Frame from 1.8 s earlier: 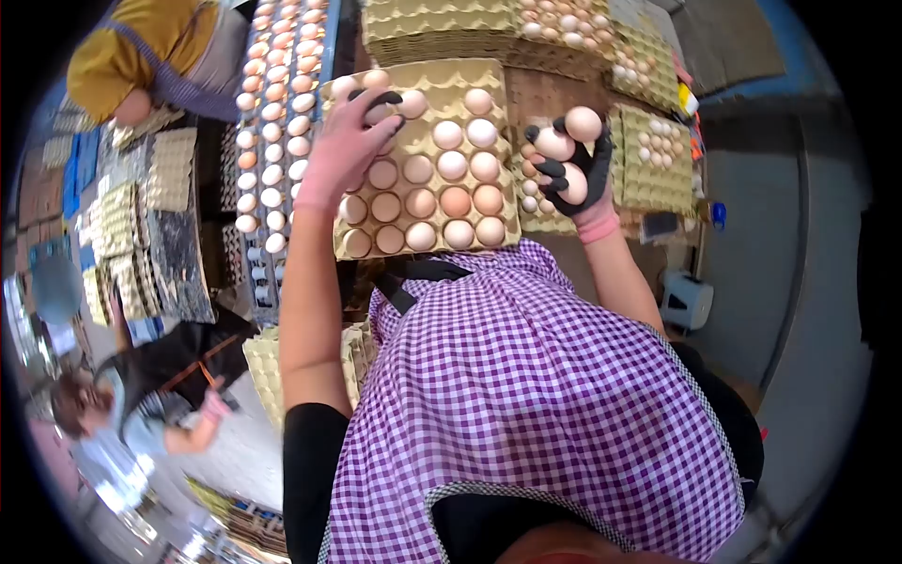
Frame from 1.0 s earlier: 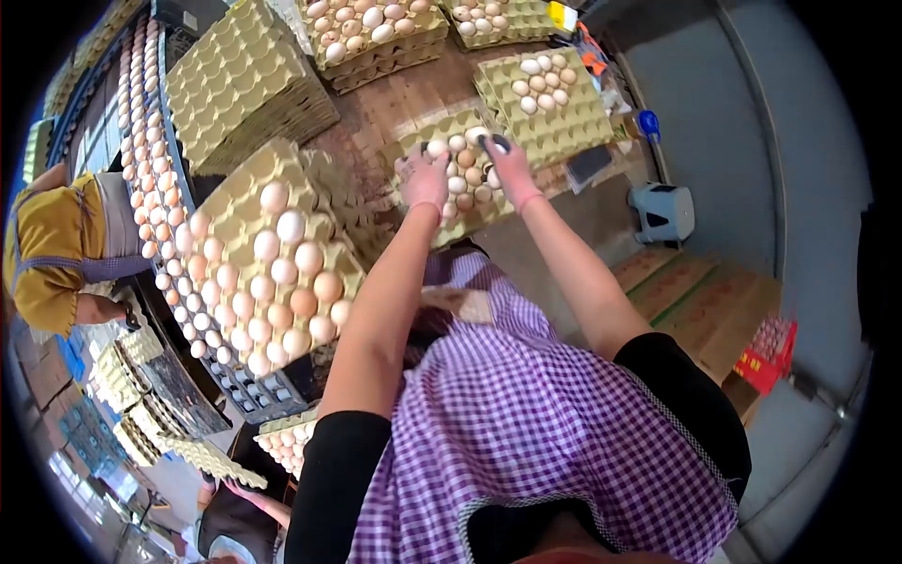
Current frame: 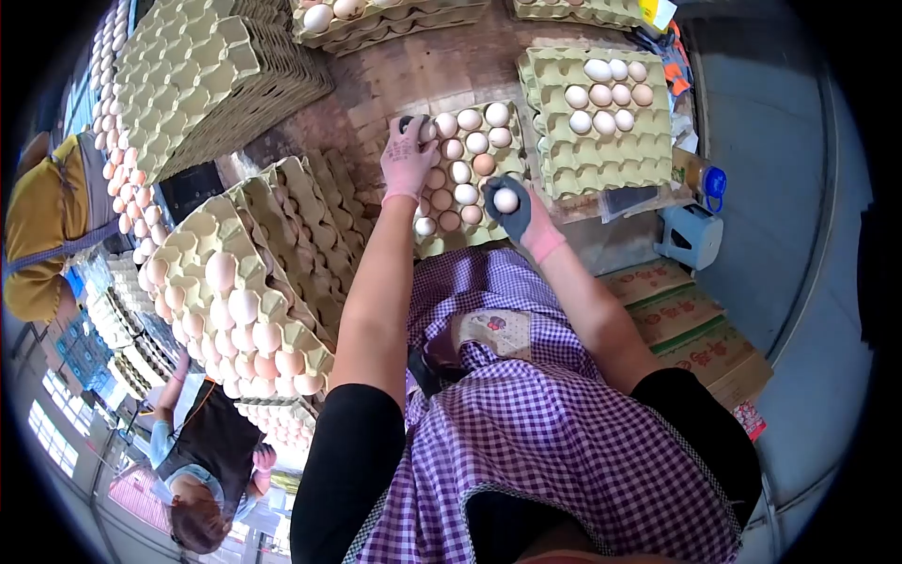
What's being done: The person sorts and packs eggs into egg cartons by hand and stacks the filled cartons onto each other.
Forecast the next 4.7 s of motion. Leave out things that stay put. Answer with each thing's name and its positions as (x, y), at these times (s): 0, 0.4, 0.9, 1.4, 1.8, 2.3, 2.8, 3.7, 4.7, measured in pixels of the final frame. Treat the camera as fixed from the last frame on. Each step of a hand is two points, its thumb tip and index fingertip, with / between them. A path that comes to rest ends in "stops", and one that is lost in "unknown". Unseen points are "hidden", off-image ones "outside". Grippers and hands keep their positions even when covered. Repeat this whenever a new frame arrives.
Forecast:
handful of three pale eggs: (505, 200) (496, 225) hidden hidden hidden hidden hidden hidden hidden
pair of brown and cream eggs: (276, 376) (276, 376) (276, 376) (276, 376) (260, 371) (239, 392) (310, 396) (280, 440) (523, 366)
left hand: (437, 142)/(419, 117) (401, 136)/(376, 129) (470, 376)/(458, 341) (294, 446)/(277, 428) (241, 430)/(224, 421) (217, 428)/(199, 420) (222, 421)/(210, 412) (200, 369)/(180, 354) (235, 373)/(218, 367)
right hand: (493, 194)/(490, 180) (488, 232)/(490, 212) (424, 261)/(416, 254) (407, 268)/(403, 243) (277, 394)/(251, 387) (236, 422)/(223, 399) (313, 414)/(287, 400) (256, 458)/(245, 428) (532, 385)/(515, 345)

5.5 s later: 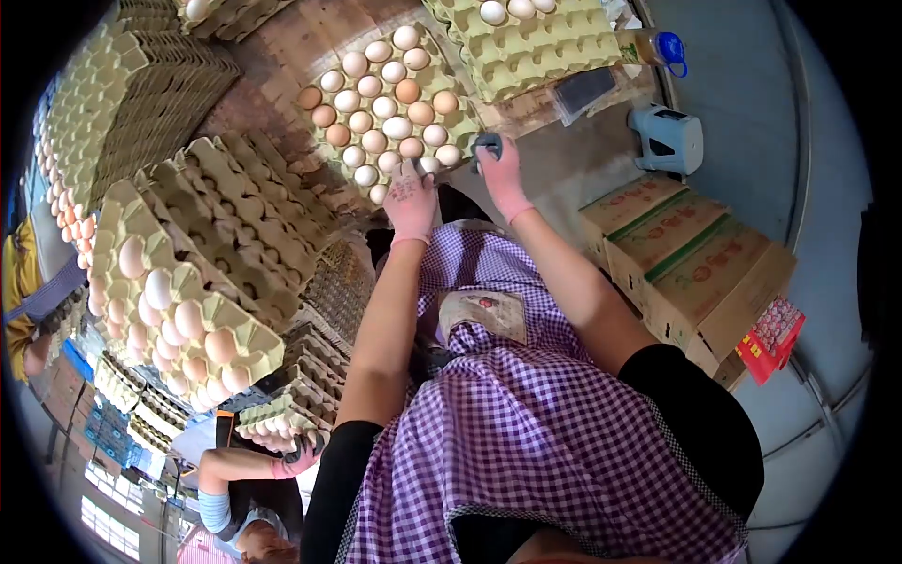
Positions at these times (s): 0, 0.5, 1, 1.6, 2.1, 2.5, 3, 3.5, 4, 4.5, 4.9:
cream egg: (92, 295) (92, 295) (92, 295) (92, 295) (92, 295) (76, 295) (440, 101) hidden hidden hidden hidden
light brown egg: (110, 333) (110, 333) (110, 333) (110, 333) (102, 351) (95, 366) (382, 276) (449, 103) hidden hidden hidden
green pulp egg tray: hidden hidden hidden (88, 95) (88, 95) (88, 95) (88, 95) (88, 95) (88, 95) (47, 135) (142, 109)
left hand: (432, 179)/(408, 167) (416, 192)/(417, 173) (340, 397)/(321, 390) (187, 443)/(170, 439) (109, 341)/(94, 330) (93, 387)/(83, 365) (343, 287)/(366, 251) (463, 126)/(463, 103) (324, 287)/(278, 244) (186, 378)/(159, 391) unknown
right hand: (471, 152)/(482, 135) (491, 170)/(513, 143) (227, 387)/(185, 368) (103, 354)/(91, 336) (87, 363)/(83, 333) (73, 319)/(69, 286) (442, 104)/(445, 94) (515, 196)/(518, 174) (220, 67)/(207, 6) unknown

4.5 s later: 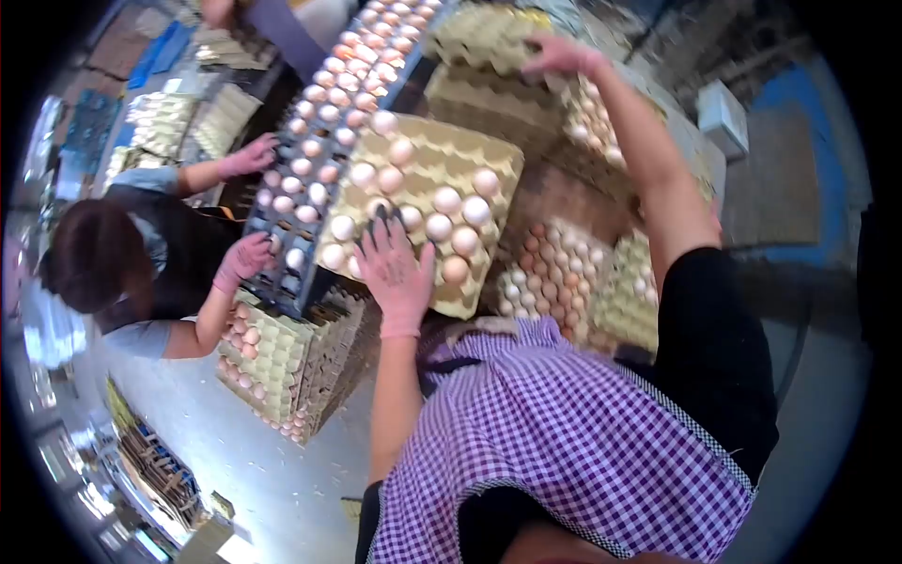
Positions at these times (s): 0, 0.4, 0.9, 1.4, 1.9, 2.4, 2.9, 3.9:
pale pink egg: (400, 151) (400, 151) (400, 151) (400, 151) (400, 151) (400, 151) (400, 151) (388, 180)
pale egg: (383, 123) (383, 123) (383, 123) (383, 123) (383, 123) (381, 120) (329, 155) hidden
green pulp egg tray: (490, 39) (532, 143) (565, 274) (560, 284) stops

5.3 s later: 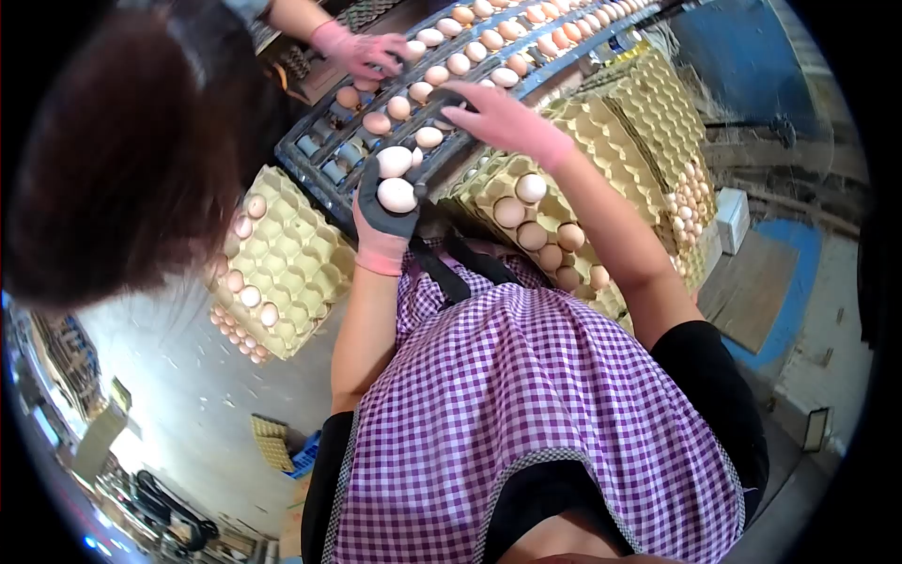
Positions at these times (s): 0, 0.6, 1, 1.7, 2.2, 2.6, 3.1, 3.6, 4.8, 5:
small white egg: hidden (620, 281) (592, 245) hidden hidden hidden (614, 256) stops
white egg: (620, 227) (620, 227) (620, 227) (630, 223) (647, 242) hidden hidden hidden hidden hidden
pale egg: (608, 207) (608, 207) (608, 207) (622, 203) (548, 196) (480, 176) hidden hidden hidden hidden
pair of pale eggs: hidden (549, 233) (549, 233) (549, 233) (549, 233) (549, 233) (524, 214) (499, 183) (586, 221) (584, 224)
handful of brown and white eggs: hidden hidden hidden hidden hidden (610, 243) (597, 226) (600, 224) (655, 275) (639, 279)
left hand: (389, 165)/(403, 150) (607, 196)/(594, 149) (578, 189)/(563, 156) (623, 202)/(638, 191) (584, 180)/(585, 170) (516, 154)/(517, 143) (529, 232)/(531, 188) (495, 154)/(511, 142) (587, 233)/(592, 209) (586, 237)/(598, 215)
right hand: (444, 114)/(444, 88) (630, 281)/(640, 279) (589, 250)/(606, 252) (632, 232)/(643, 218) (666, 254)/(658, 238) (615, 252)/(622, 236) (584, 243)/(588, 227) (595, 239)/(601, 223) (672, 269)/(666, 251) (644, 272)/(649, 256)

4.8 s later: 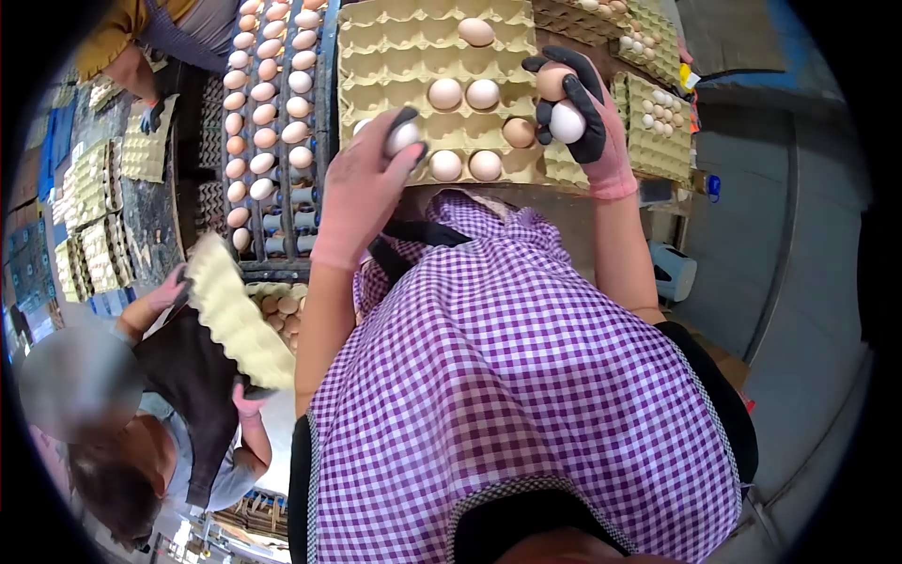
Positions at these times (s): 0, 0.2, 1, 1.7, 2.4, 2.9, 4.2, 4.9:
pair of pale eggs: (402, 138) (398, 147) (381, 188) (431, 128) (401, 137) (323, 126) (547, 125) hidden
handful of brown and white eggs: (561, 102) (554, 118) (552, 141) (529, 133) (552, 149) (449, 135) (574, 128) hidden
left hand: (415, 149)/(403, 116) (446, 136)/(436, 101) (378, 174)/(383, 133) (451, 172)/(453, 134) (371, 110)/(418, 120) (280, 120)/(319, 104) (545, 126)/(539, 123) (502, 152)/(492, 107)
right hand: (573, 75)/(549, 57) (551, 105)/(541, 81) (593, 118)/(533, 107) (518, 136)/(525, 103) (555, 159)/(550, 118) (453, 166)/(443, 119) (567, 135)/(575, 119) (551, 59)/(548, 19)

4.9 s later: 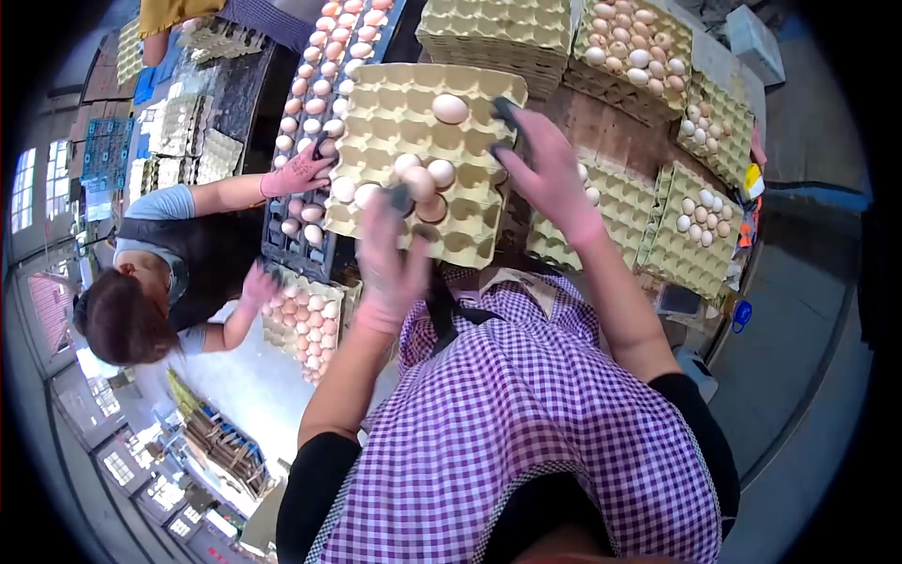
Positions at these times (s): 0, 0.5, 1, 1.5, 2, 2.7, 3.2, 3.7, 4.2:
pinkish egg: (450, 109) (480, 149) (468, 154) (365, 173) (316, 187) hidden hidden hidden hidden
white egg: (344, 189) (338, 195) (305, 196) (295, 183) (290, 174) (253, 140) (264, 259) (296, 226) (271, 257)
left hand: (419, 238)/(406, 199) (345, 216)/(346, 191) (289, 194)/(294, 176) (360, 220)/(353, 198) (298, 179)/(292, 167) (258, 136)/(262, 120) (286, 253)/(290, 244) (316, 233)/(300, 213) (387, 236)/(378, 201)
right hand: (497, 152)/(504, 106) (455, 136)/(458, 118) (462, 133)/(447, 111) (403, 186)/(390, 160) (305, 181)/(305, 174) (270, 133)/(276, 131) (268, 278)/(274, 242) (311, 271)/(298, 232) (444, 176)/(439, 156)

